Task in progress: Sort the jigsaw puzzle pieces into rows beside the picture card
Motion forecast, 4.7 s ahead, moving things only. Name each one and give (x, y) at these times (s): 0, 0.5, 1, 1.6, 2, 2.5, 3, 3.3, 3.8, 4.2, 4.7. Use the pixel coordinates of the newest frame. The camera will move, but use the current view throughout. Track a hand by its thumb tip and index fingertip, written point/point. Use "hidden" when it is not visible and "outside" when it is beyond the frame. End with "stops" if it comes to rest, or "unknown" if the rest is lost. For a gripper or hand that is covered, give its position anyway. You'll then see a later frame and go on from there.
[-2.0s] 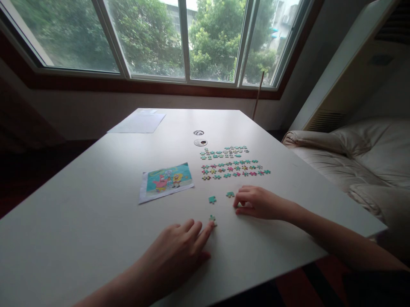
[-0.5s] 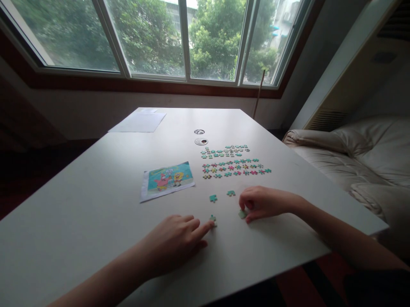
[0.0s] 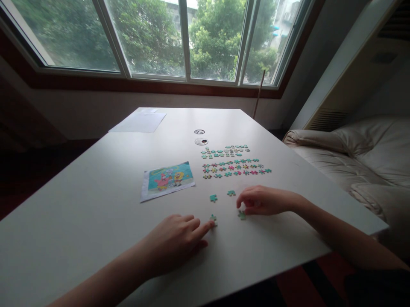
teal and green puzzle piece: (231, 194) (231, 194) (231, 194) (230, 193) (231, 193) (228, 189) (210, 188) (207, 192) (206, 191) (206, 191) (200, 190)
turquoise corner puzzle piece: (213, 199) (213, 199) (213, 199) (213, 199) (213, 199) (213, 199) (213, 199) (213, 199) (221, 196) (235, 193) (236, 191)
left hand: (204, 241)/(213, 226) (204, 240)/(213, 226) (205, 239)/(213, 226) (202, 215)/(209, 202) (186, 194)/(180, 180) (179, 193)/(168, 180) unknown
right hand: (248, 216)/(241, 212) (249, 220)/(246, 212) (249, 218)/(247, 210) (236, 196)/(234, 192) (237, 195)/(235, 192) (234, 191)/(232, 189) (216, 188)/(213, 187) (211, 190)/(207, 190) (225, 198)/(223, 195) (239, 194)/(233, 192) (237, 194)/(238, 191)

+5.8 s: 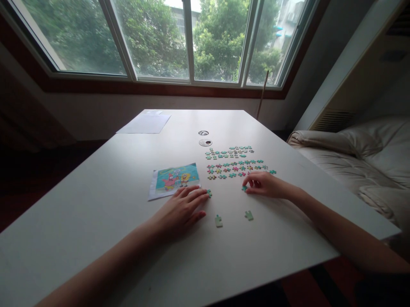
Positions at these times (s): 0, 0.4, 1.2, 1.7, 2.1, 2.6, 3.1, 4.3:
left hand: (204, 212)/(211, 197) (204, 214)/(211, 198) (212, 255)/(220, 232) (204, 219)/(212, 200) (203, 218)/(211, 199) (202, 214)/(210, 198) stops
right hand: (248, 191)/(245, 188) (247, 191)/(245, 188) (255, 220)/(251, 210) (248, 193)/(245, 189) (248, 194)/(245, 190) (249, 194)/(247, 190) (249, 193)/(246, 189) (224, 150)/(224, 150)

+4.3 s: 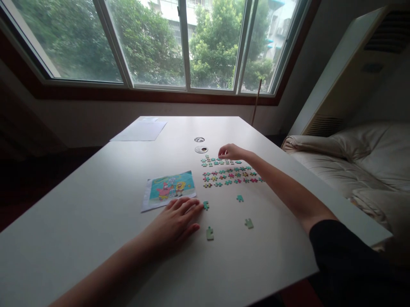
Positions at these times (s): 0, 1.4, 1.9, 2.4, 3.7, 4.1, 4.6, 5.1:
green edge puzzle piece: (207, 157) (206, 154) (245, 183) (257, 190) (255, 196) stops
left hand: (196, 224)/(205, 207) (195, 223)/(204, 207) (196, 224)/(205, 207) (197, 223)/(206, 207) (180, 201)/(173, 188) (173, 200)/(168, 187) (175, 207)/(169, 193) (174, 207)/(169, 193)
right hand: (220, 158)/(219, 158) (209, 156)/(207, 154) (248, 187)/(243, 185) (258, 192)/(257, 192) (260, 202)/(256, 195) (259, 202)/(256, 195) (259, 201)/(256, 195) (235, 173)/(236, 173)

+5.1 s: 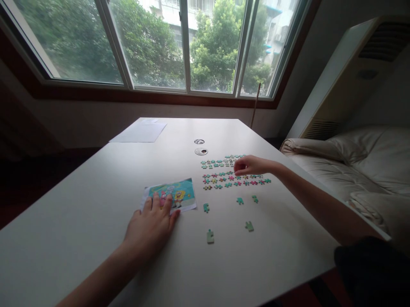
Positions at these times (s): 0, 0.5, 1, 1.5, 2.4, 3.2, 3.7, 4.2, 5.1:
green edge puzzle piece: (204, 167) (204, 167) (204, 169) (202, 168) (232, 175) (263, 194) (262, 198) stops
right hand: (236, 176)/(237, 176) (205, 170)/(202, 166) (204, 173)/(202, 168) (203, 175)/(200, 169) (232, 178)/(231, 176) (265, 197)/(263, 195) (263, 197)/(264, 197) (257, 184)/(255, 185) (210, 172)/(206, 167)

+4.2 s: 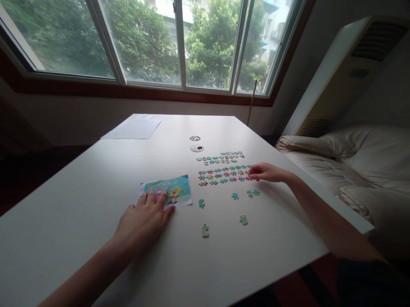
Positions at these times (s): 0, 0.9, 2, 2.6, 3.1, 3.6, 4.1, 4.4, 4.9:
green edge puzzle piece: (206, 163) (205, 163) (205, 163) (251, 174) (264, 187) (263, 191) stops
left hand: (170, 206)/(165, 191) (168, 207)/(163, 192) (168, 206)/(164, 192) (169, 205)/(165, 192) (168, 214)/(164, 198) stops
right hand: (251, 178)/(249, 179) (205, 167)/(201, 163) (205, 167)/(203, 161) (253, 176)/(249, 176) (263, 186)/(262, 186) (264, 189)/(263, 189) (265, 194)/(261, 190) (265, 188)/(261, 186) (229, 168)/(225, 165)

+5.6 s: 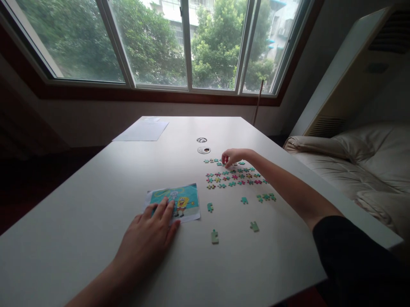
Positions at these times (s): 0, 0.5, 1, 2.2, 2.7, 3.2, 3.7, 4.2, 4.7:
green edge puzzle piece: (225, 165) (225, 166) (232, 171) (281, 195) stops
green edge puzzle piece: (232, 164) (232, 164) (232, 164) (232, 164) (232, 164) (232, 164) (231, 164) (232, 166) (258, 172)
left hand: (176, 220)/(173, 202) (177, 221)/(176, 203) (175, 221)/(175, 203) (183, 225)/(181, 203) stops
right hand: (227, 170)/(224, 165) (226, 170)/(223, 165) (232, 172)/(231, 170) (281, 197)/(281, 196) (261, 174)/(261, 174) (235, 162)/(233, 161) (232, 168)/(229, 165) (231, 169)/(229, 164) (259, 174)/(256, 174)

